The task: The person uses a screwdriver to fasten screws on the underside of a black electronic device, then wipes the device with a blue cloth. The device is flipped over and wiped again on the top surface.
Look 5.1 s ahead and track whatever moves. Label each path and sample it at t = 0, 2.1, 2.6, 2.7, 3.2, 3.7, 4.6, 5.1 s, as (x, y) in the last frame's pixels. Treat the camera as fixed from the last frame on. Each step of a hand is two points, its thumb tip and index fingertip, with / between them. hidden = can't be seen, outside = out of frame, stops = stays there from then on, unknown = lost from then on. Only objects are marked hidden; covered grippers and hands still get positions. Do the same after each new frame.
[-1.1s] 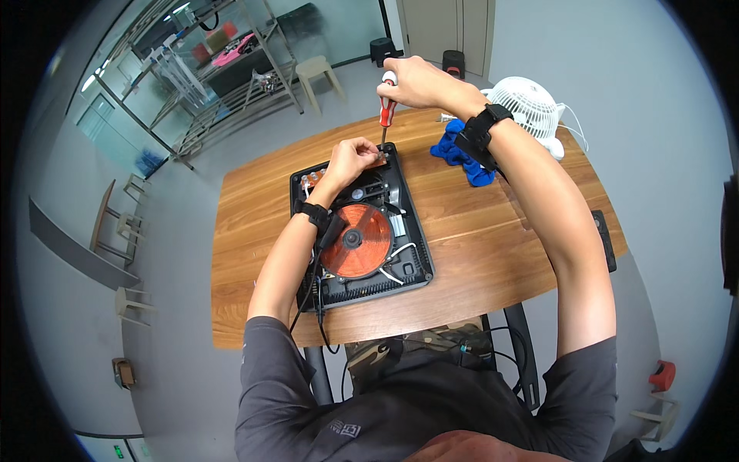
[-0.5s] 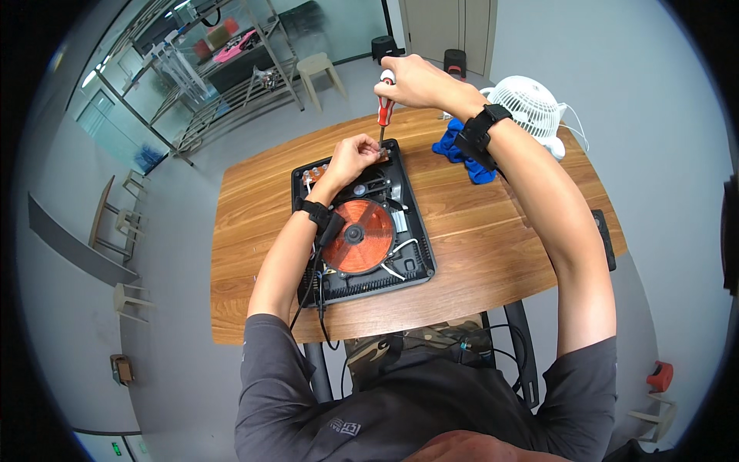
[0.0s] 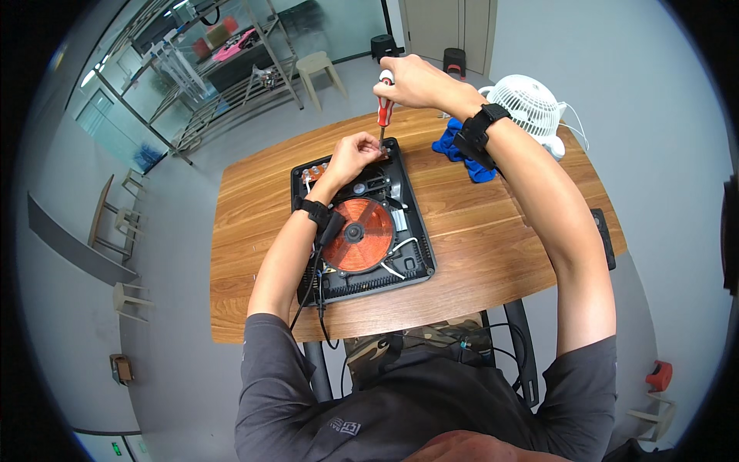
red and white screwdriver: (385, 109) (382, 105) (375, 110) (374, 110) (373, 112) stops
left hand: (378, 154)/(377, 149) (381, 148)/(379, 141) (380, 146)/(378, 142) (379, 145)/(378, 142) (377, 144)/(378, 141) (381, 123)/(368, 118) stops
right hand: (381, 89)/(391, 79) (370, 83)/(390, 79) (360, 89)/(377, 87) (360, 89)/(378, 87) (353, 94)/(373, 88) (349, 98)/(367, 91) (362, 107)/(368, 106) (364, 112)/(371, 104)

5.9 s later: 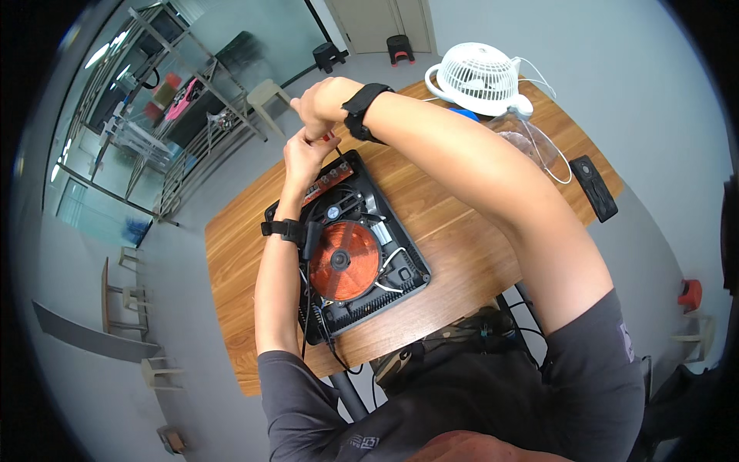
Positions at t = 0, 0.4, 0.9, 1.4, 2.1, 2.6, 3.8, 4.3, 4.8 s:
red and white screwdriver: (328, 136) (329, 135) (323, 135) (334, 131) (330, 134) (335, 141) (414, 150) (423, 165) (421, 168)
left hand: (337, 140)/(325, 134) (339, 142)/(329, 140) (338, 139)/(325, 140) (339, 139)/(331, 133) (339, 139)/(329, 137) (317, 160)/(312, 153) (292, 251)/(289, 259) (272, 267)/(271, 278) (281, 273)/(289, 287)
right hand: (314, 135)/(322, 121) (308, 131)/(312, 115) (295, 128)/(313, 115) (319, 121)/(326, 109) (322, 136)/(308, 114) (332, 141)/(332, 124) (416, 150)/(428, 137) (423, 179)/(438, 163) (384, 185)/(408, 177)

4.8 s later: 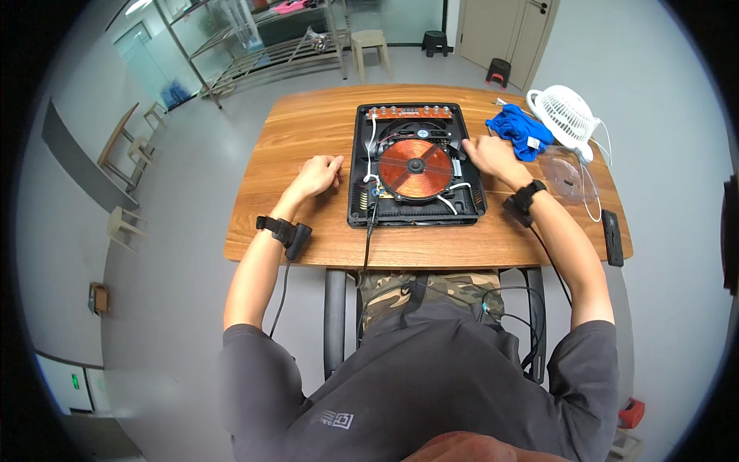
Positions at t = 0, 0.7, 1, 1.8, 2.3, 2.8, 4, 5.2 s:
red and white screwdriver: (487, 158) (471, 170) stops
black induction cooker base with copper coil: (413, 162) (414, 159) (420, 153) (421, 156) (423, 155) (425, 160) (427, 171) (401, 166)
left hand: (342, 159)/(338, 178) (356, 162)/(342, 174) (361, 164)/(349, 180) (369, 172)/(352, 193) (386, 171)/(373, 188) (396, 181)/(381, 199) (404, 148)/(400, 164) (410, 135)/(402, 151)
right hand: (466, 142)/(482, 150) (466, 145)/(473, 157) (474, 137)/(486, 149) (474, 128)/(487, 139) (481, 119)/(496, 130) (475, 115)/(491, 123) (463, 119)/(464, 113) (379, 93)/(402, 98)

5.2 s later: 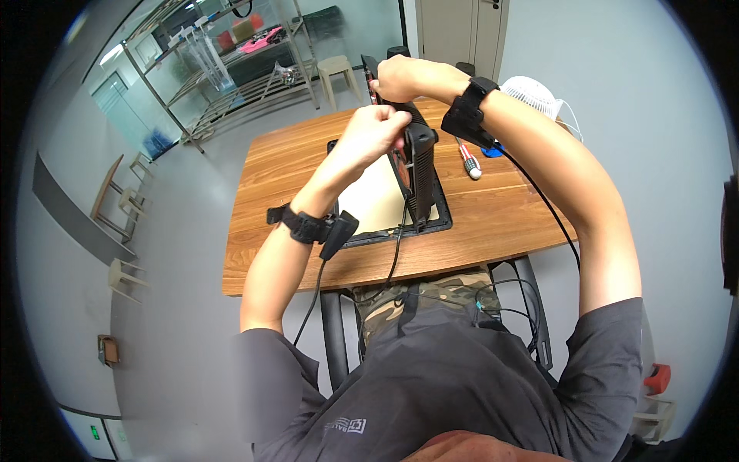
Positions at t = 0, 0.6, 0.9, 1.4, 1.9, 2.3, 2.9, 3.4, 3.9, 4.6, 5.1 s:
black induction cooker base with copper coil: (406, 144) (352, 164) (355, 176) (355, 180) (353, 185) (354, 185) (352, 186) (352, 187) (351, 187) (361, 178) (368, 180)
left hand: (410, 115)/(404, 132) (303, 159)/(302, 181) (304, 174)/(302, 189) (304, 186)/(303, 204) (307, 189)/(308, 210) (307, 187)/(310, 205) (307, 189)/(308, 208) (311, 195)/(306, 217) (314, 197)/(307, 217) (320, 191)/(311, 207) (329, 191)/(318, 209)
right hand: (370, 87)/(391, 90) (392, 148)/(417, 165) (409, 164)/(425, 173) (418, 218)/(430, 193) (380, 237)/(411, 200) (373, 240)/(412, 197) (396, 243)/(410, 195) (392, 247)/(413, 199) (396, 246)/(410, 205) (413, 240)/(428, 190) (415, 241)/(432, 201)

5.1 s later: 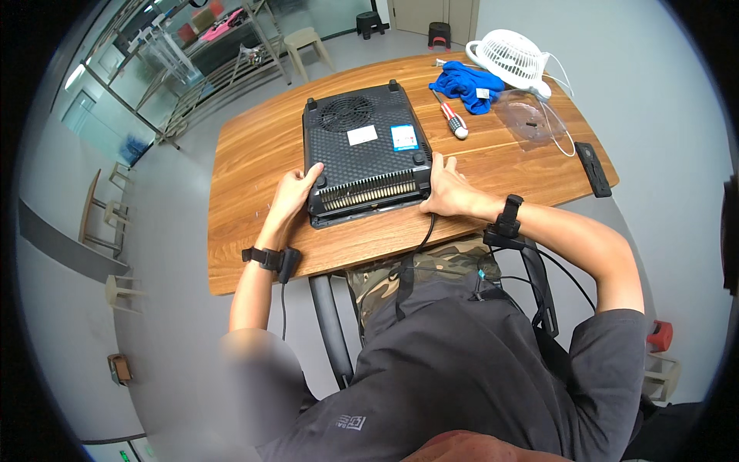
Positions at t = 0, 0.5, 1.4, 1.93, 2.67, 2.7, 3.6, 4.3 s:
left hand: (320, 165)/(310, 186) (319, 169)/(308, 192) (322, 165)/(302, 178) (326, 169)/(300, 165) (324, 176)/(304, 163) (324, 176)/(303, 163) (398, 186)/(408, 157) (397, 191)/(407, 160)
right hand: (422, 210)/(436, 164) (423, 212)/(434, 160) (428, 212)/(442, 173) (427, 205)/(436, 168) (421, 205)/(437, 167) (421, 205)/(437, 167) (420, 204)/(436, 175) (421, 187)/(428, 186)

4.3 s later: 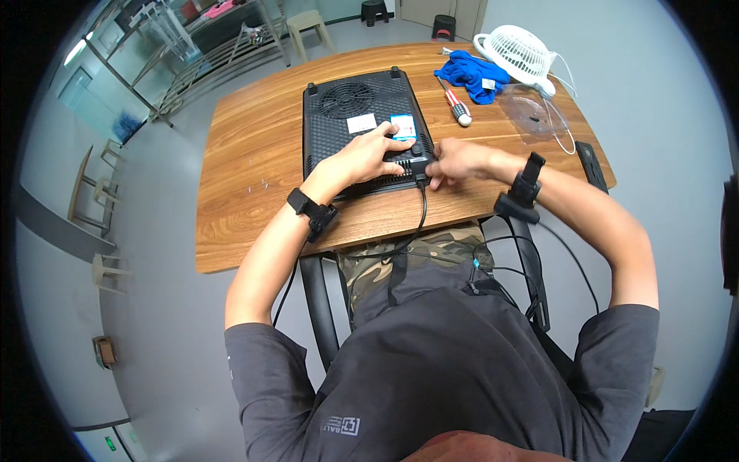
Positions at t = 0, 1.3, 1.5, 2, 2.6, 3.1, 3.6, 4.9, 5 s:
red and white screwdriver: (455, 104) (455, 104) (455, 104) (451, 102) (435, 81) (379, 76) (351, 127) (344, 142) (343, 142)
small metal screw: hidden hidden hidden hidden hidden (275, 157) (311, 162) (314, 167) (314, 167)
left hand: (398, 175)/(410, 144) (401, 175)/(414, 141) (388, 171)/(397, 143) (253, 183)/(253, 179) (260, 184)/(258, 181) (274, 159)/(273, 157) (311, 168)/(309, 164) stops
right hand: (423, 172)/(430, 172) (430, 161)/(444, 148) (464, 117)/(478, 113) (451, 118)/(464, 107) (437, 81)/(457, 83) (393, 73)/(407, 67) (364, 125)/(376, 112) (356, 142)/(371, 123) (355, 142)/(371, 124)

